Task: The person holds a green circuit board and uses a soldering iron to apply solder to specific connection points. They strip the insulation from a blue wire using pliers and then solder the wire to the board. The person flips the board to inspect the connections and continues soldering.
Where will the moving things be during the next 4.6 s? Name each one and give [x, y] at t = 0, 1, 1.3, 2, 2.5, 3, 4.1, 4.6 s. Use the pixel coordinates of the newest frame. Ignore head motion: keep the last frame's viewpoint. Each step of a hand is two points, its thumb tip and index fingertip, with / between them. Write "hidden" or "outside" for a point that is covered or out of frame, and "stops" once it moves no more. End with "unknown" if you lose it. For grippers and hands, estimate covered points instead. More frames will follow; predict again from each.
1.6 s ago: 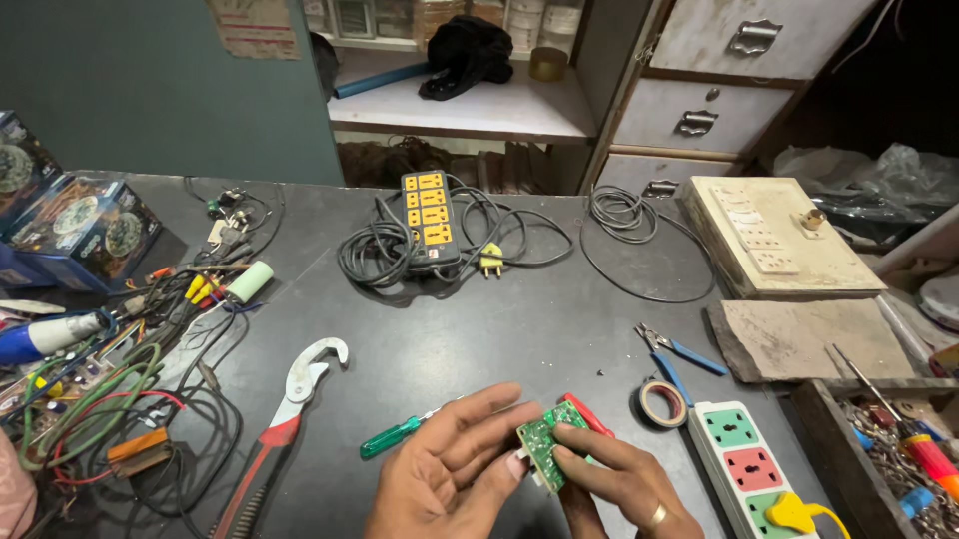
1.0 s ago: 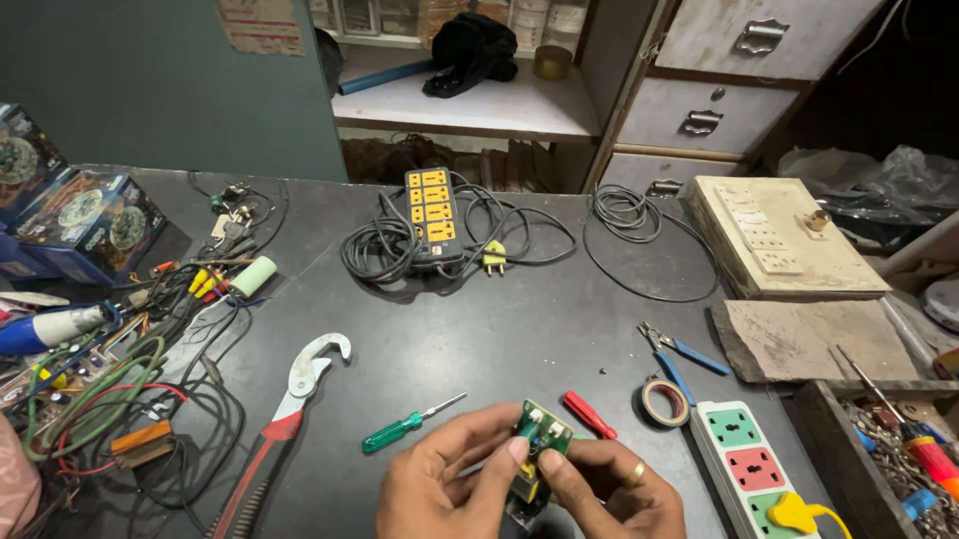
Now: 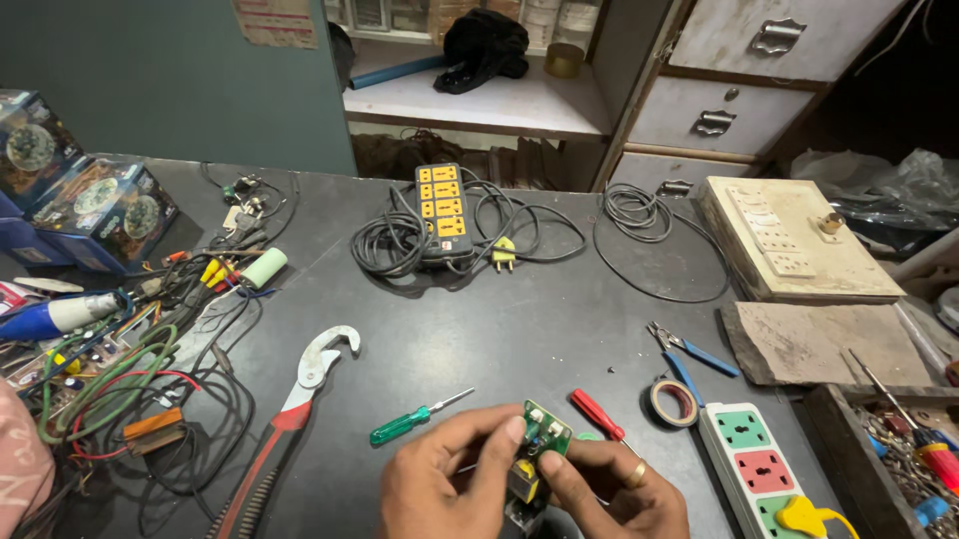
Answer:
green circuit board: [535, 457] [527, 461] [526, 463] [529, 481] [533, 498] [520, 488] [523, 489] [525, 507]
left hand: [515, 425]/[517, 404] [497, 438]/[513, 420] [500, 433]/[516, 424] [508, 437]/[514, 421] [505, 475]/[501, 424] [518, 463]/[499, 435] [532, 452]/[513, 425] [520, 440]/[511, 440]
right hand: [555, 458]/[556, 443] [524, 497]/[527, 447] [523, 496]/[527, 452] [540, 476]/[538, 447] [542, 472]/[528, 459] [533, 489]/[522, 454] [534, 476]/[530, 451] [533, 489]/[531, 445]

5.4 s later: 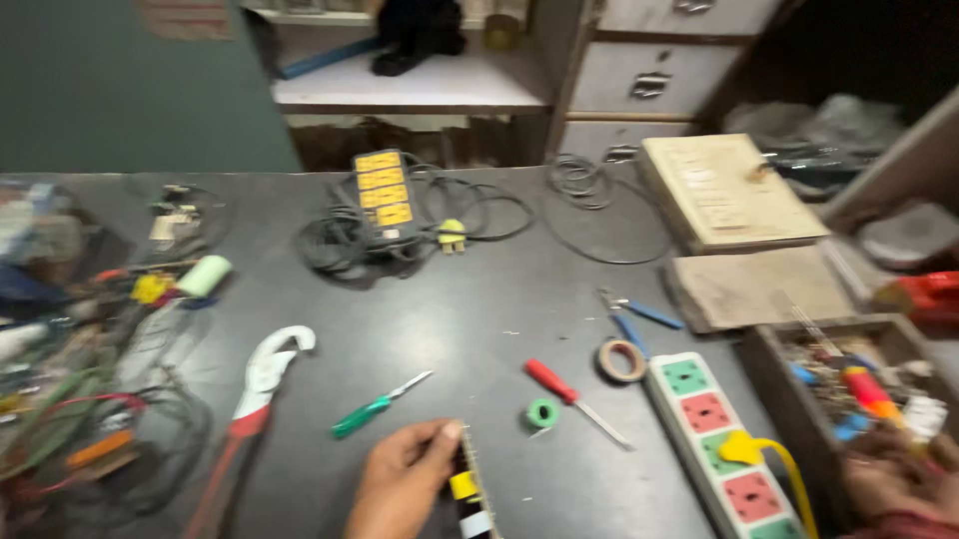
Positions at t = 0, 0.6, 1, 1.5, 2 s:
green circuit board: [472, 487] [447, 473] [442, 457] [450, 447] [447, 446]
red and orange soldering iron: [866, 389] [659, 363] [553, 431] [568, 458] [552, 465]
left hand: [449, 428]/[453, 429] [419, 423]/[435, 429] [410, 410]/[429, 414] [415, 400]/[433, 408] [413, 403]/[431, 407]
right hand: [818, 407]/[792, 403] [721, 368]/[689, 358] [605, 441]/[593, 436] [624, 459]/[623, 465] [605, 463]/[600, 463]

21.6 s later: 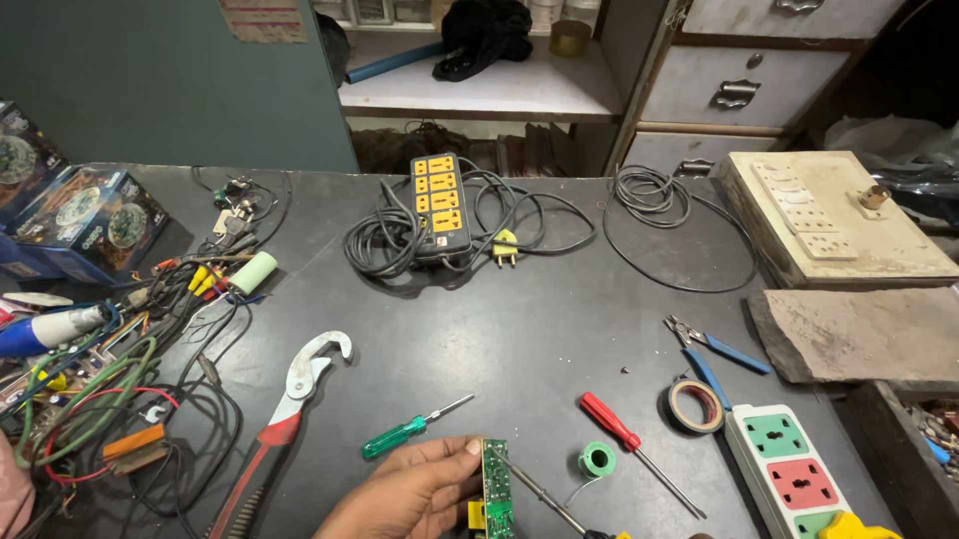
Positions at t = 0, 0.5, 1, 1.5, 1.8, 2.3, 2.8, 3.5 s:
green circuit board: [496, 494] [497, 494] [497, 499] [523, 481] [533, 496] [524, 491] [510, 478] [500, 464]
red and orange soldering iron: hidden hidden [730, 464] outside outside outside outside outside
left hand: [473, 444]/[494, 449] [471, 444]/[490, 448] [487, 441]/[498, 447] [511, 437]/[510, 445] [531, 448]/[523, 448] [522, 470]/[517, 446] [508, 472]/[496, 438] [509, 467]/[490, 430]

